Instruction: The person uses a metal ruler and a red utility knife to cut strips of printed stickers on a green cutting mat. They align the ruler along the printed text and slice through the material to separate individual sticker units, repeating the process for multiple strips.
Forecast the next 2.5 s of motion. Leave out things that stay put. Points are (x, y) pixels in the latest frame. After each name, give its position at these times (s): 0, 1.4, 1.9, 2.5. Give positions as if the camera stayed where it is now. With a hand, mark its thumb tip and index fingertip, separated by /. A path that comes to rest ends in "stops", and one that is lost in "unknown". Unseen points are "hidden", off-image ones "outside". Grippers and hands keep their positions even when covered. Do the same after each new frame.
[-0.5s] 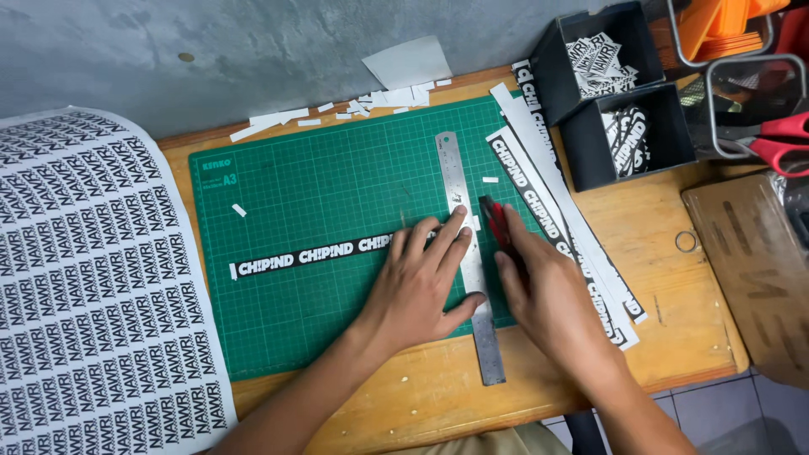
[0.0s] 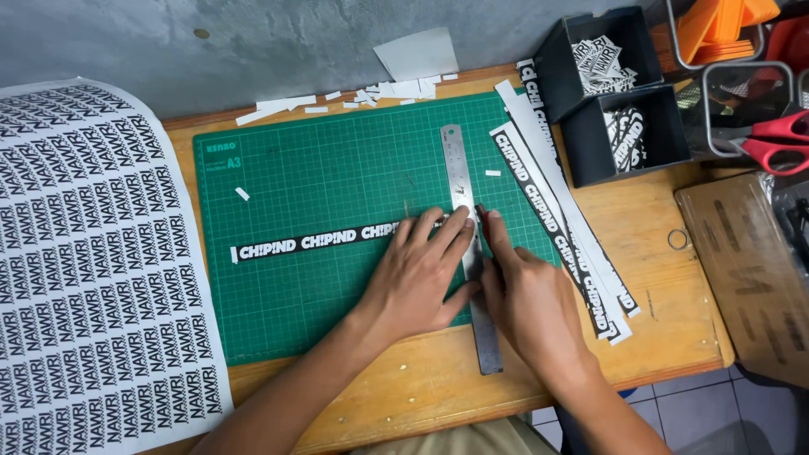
metal ruler: (471, 250) (451, 266) stops
red utility knife: (487, 233) (497, 249) (518, 248) (522, 245)
black CHIPIND sticker strip: (355, 235) (354, 234) (369, 232) (387, 228)
left hand: (469, 290)/(470, 227) (423, 296)/(398, 228) (456, 302)/(421, 227) (467, 304)/(454, 228)
right hand: (488, 266)/(491, 215) (489, 275)/(509, 227) (503, 266)/(527, 221) (508, 264)/(526, 216)

